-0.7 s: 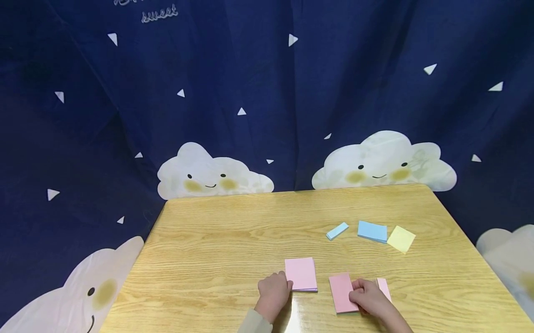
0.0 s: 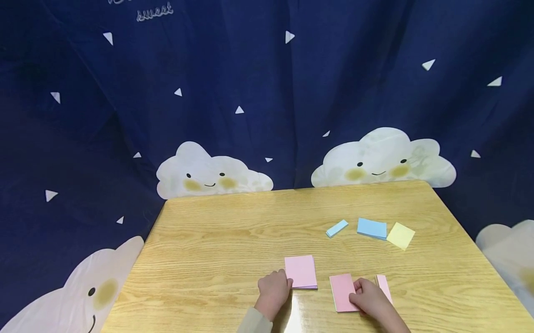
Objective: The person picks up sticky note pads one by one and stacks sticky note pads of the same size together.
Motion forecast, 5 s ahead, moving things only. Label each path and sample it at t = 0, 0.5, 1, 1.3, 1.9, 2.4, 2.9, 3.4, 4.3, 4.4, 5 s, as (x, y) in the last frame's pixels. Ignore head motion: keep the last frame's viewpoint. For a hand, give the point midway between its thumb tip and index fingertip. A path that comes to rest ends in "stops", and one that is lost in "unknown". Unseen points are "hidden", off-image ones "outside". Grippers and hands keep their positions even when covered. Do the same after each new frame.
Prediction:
right hand: (355, 295) (355, 293) (359, 279) (374, 262) (392, 248) (399, 241) (405, 241) (406, 246) (407, 246) (407, 246) (410, 249)

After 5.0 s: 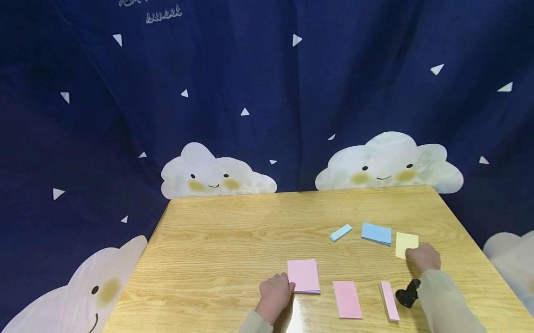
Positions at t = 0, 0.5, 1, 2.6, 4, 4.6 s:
yellow rectangular sticky note pad: (407, 246) (413, 250) (417, 250) (406, 245) (380, 259) (369, 267)
right hand: (415, 255) (428, 260) (431, 258) (418, 248) (394, 261) (381, 270)

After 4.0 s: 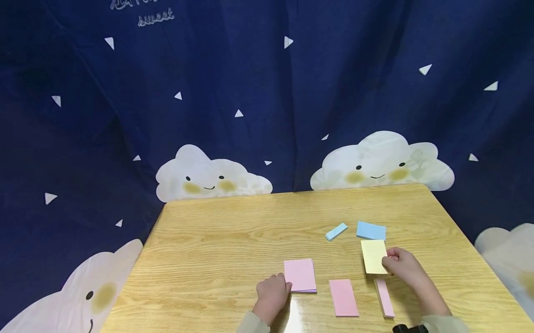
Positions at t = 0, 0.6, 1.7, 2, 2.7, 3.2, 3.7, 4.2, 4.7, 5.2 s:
yellow rectangular sticky note pad: (375, 256) (364, 265) (343, 295) stops
right hand: (388, 258) (376, 267) (355, 298) (355, 299) (357, 296) (366, 279) (375, 259) (377, 254) (382, 238) (381, 231)

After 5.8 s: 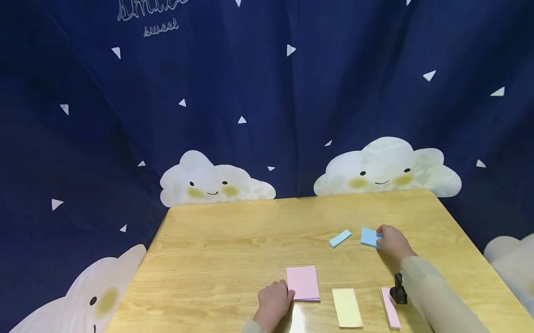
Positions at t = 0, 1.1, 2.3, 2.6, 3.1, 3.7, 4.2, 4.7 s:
blue rectangular sticky note pad: (375, 239) (377, 244) (377, 249) (379, 249) (379, 244) (380, 241) (379, 243) (377, 246)
right hand: (381, 238) (386, 246) (386, 252) (387, 253) (388, 244) (390, 240) (389, 239) (385, 244)

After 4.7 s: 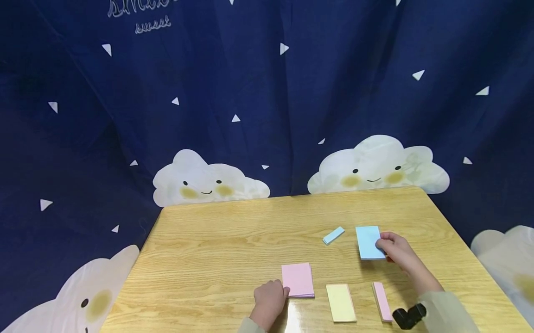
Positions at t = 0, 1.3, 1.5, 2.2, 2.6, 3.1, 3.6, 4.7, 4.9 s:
blue rectangular sticky note pad: (370, 242) (361, 261) (358, 265) (344, 286) (341, 298) (341, 300) stops
right hand: (378, 240) (370, 258) (366, 263) (353, 284) (349, 296) (350, 298) (351, 298) (356, 260) (354, 255)

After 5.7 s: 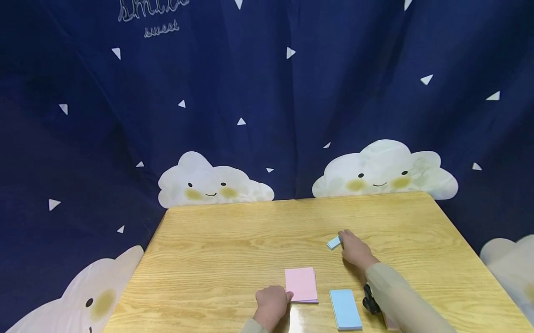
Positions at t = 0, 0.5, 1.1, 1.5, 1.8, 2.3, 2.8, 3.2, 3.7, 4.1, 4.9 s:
narrow light blue sticky note pad: (338, 240) (337, 241) (346, 258) (351, 258) (353, 258) (352, 260) (355, 264) (357, 263) (358, 263) (357, 264) (356, 267)
right hand: (344, 241) (339, 245) (350, 257) (357, 261) (358, 261) (355, 262) (357, 261) (358, 260) (359, 260) (359, 260) (356, 264)

